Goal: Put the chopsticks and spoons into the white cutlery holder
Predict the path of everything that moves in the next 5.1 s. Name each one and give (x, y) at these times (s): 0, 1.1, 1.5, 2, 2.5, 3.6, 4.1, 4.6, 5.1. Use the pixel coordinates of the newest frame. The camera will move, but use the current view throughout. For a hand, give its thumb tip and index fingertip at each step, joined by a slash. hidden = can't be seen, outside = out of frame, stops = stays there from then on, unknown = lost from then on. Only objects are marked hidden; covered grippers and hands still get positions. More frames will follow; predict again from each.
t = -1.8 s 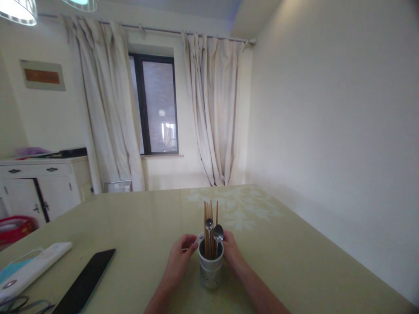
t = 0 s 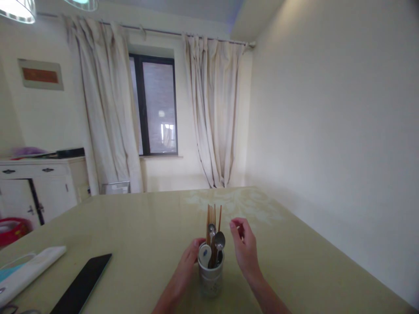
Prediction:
white cutlery holder: (211, 273) (236, 235) (259, 230) stops
large metal spoon: (219, 245) (238, 218) (263, 213) stops
small metal spoon: (211, 234) (232, 211) (257, 207) stops
white ceramic spoon: (205, 256) (231, 225) (255, 219) stops
bunch of wooden chopsticks: (212, 227) (232, 205) (257, 202) stops
left hand: (198, 241)/(209, 243) (212, 270)/(210, 244) (212, 266)/(213, 252) (209, 274)/(216, 264) (208, 270)/(216, 256) (201, 271)/(211, 266) (203, 270)/(211, 268) stops
right hand: (231, 224)/(229, 226) (228, 231)/(238, 219) (250, 219)/(266, 213) (191, 275)/(190, 263) (191, 274)/(188, 263) (191, 274)/(188, 261) (190, 275)/(188, 264) stops

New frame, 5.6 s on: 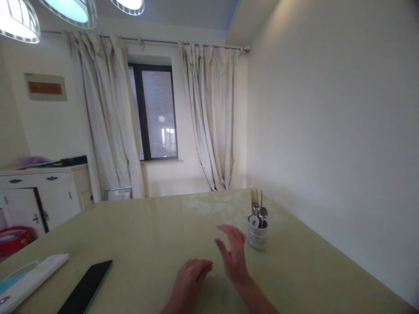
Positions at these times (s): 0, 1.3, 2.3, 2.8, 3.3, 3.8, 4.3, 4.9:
white cutlery holder: (257, 234) (210, 256) (206, 268) stops
large metal spoon: (263, 216) (215, 233) (216, 241) (210, 246) (178, 234) (180, 252) (182, 260) (182, 260)
small metal spoon: (256, 210) (208, 227) (206, 235) (206, 235) (206, 235) (206, 235) (206, 235) (206, 241)
white ceramic spoon: (253, 222) (205, 244) (200, 255) stops
bunch of wooden chopsticks: (255, 204) (208, 221) (204, 229) stops
left hand: (207, 267)/(212, 269) (213, 279)/(198, 236) (214, 286)/(209, 249) (189, 252)/(190, 239) (176, 240)/(178, 245) (175, 253)/(178, 259) (187, 244)/(192, 246) (200, 248)/(204, 241)
right hand: (219, 239)/(219, 230) (199, 252)/(216, 235) (223, 231)/(223, 233) (223, 233)/(225, 238) (215, 237)/(212, 229) (207, 247)/(205, 230) stops

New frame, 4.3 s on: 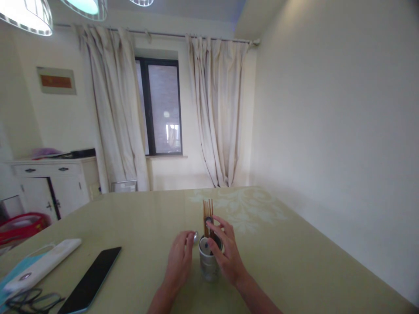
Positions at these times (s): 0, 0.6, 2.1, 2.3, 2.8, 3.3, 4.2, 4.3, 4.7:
small metal spoon: (209, 226) (212, 233) (191, 226) (179, 236) (184, 240) (179, 250) stops
white ceramic spoon: (205, 246) (205, 246) (205, 246) (205, 246) (207, 244) (217, 225) (172, 240) stops
bunch of wooden chopsticks: (208, 217) (208, 217) (208, 217) (208, 217) (208, 217) (208, 217) (214, 229) stops
left hand: (192, 236)/(196, 239) (204, 240)/(208, 234) (192, 234)/(195, 232) (177, 238)/(181, 239) (176, 246)/(182, 242) (178, 241)/(184, 241) (167, 242)/(169, 244) stops
right hand: (209, 239)/(207, 222) (212, 241)/(209, 223) (211, 269)/(213, 233) (206, 267)/(204, 241) (202, 264)/(202, 245) (232, 239)/(226, 221) (219, 236)/(208, 228) (217, 236)/(204, 230) (220, 233)/(207, 228)

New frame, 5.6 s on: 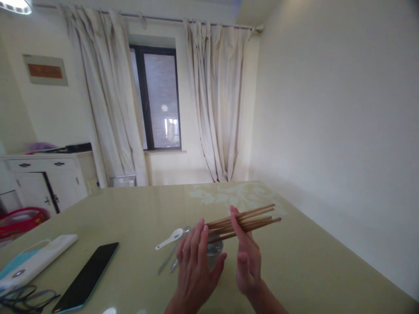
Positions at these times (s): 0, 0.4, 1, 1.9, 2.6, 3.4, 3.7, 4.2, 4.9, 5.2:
white cutlery holder: (214, 253) (214, 253) (214, 253) (214, 253) (214, 253) (210, 255) (205, 253) (199, 248) stops
bunch of wooden chopsticks: (237, 224) (216, 235) (151, 237) (158, 241) (162, 241) (159, 247) (158, 250) (160, 249) (168, 251) (171, 244)
left hand: (214, 248)/(205, 227) (201, 249)/(204, 233) (146, 243)/(153, 235) (158, 237)/(163, 235) (162, 240)/(168, 235) unknown
right hand: (240, 255)/(232, 216) (212, 280)/(206, 235) (228, 229)/(228, 214) (227, 225)/(225, 217) (225, 228)/(221, 220) (210, 252)/(219, 222) (204, 252)/(214, 224) (199, 259)/(205, 223) (195, 262)/(209, 220) (200, 256)/(212, 219)

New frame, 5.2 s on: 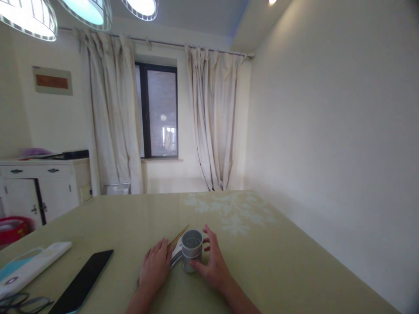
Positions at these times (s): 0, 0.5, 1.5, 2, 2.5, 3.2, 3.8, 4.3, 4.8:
white cutlery holder: (192, 251) (191, 251) (198, 258) stops
wooden chopstick: hidden hidden hidden hidden (162, 232) (207, 216) (201, 232) (198, 225) (198, 225)
wooden chopstick: hidden hidden hidden hidden hidden hidden hidden (198, 206) (210, 212)
left hand: (169, 249)/(169, 244) (172, 244)/(179, 238) (158, 250)/(159, 253) (159, 251)/(160, 254) (154, 240)/(157, 242) (170, 230)/(172, 230) (166, 247)/(168, 246) (198, 207)/(198, 209) (175, 228)/(175, 230)
right hand: (193, 264)/(206, 227) (190, 266)/(203, 228) (194, 272)/(205, 230) (194, 271)/(204, 231) (202, 259)/(206, 228) (203, 203)/(204, 214) (195, 231)/(200, 238) (203, 202)/(200, 208) (212, 198)/(213, 206)

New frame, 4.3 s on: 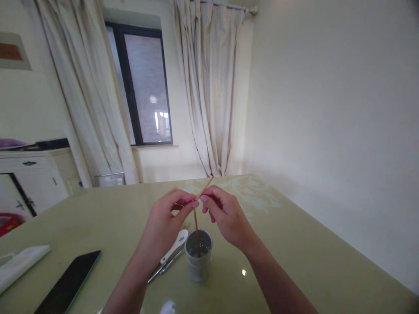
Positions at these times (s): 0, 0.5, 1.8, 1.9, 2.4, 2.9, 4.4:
wooden chopstick: (195, 200) (211, 206) (199, 226) stops
wooden chopstick: hidden hidden (193, 216) (196, 216) (204, 221) (201, 227) (201, 227)
wooden chopstick: hidden hidden hidden hidden hidden (157, 244) (204, 230)
wooden chopstick: hidden hidden hidden hidden hidden (157, 254) (198, 209)
left hand: (196, 201)/(195, 202) (171, 220)/(172, 222) (194, 216)/(194, 216) (197, 214)/(197, 215) (163, 246)/(164, 249) (160, 235)/(161, 235) (196, 212)/(196, 215)
right hand: (201, 195)/(198, 202) (212, 188)/(214, 198) (197, 201)/(195, 207) (202, 197)/(201, 204) (205, 207)/(205, 218) (208, 200)/(209, 213) (203, 198)/(201, 208)

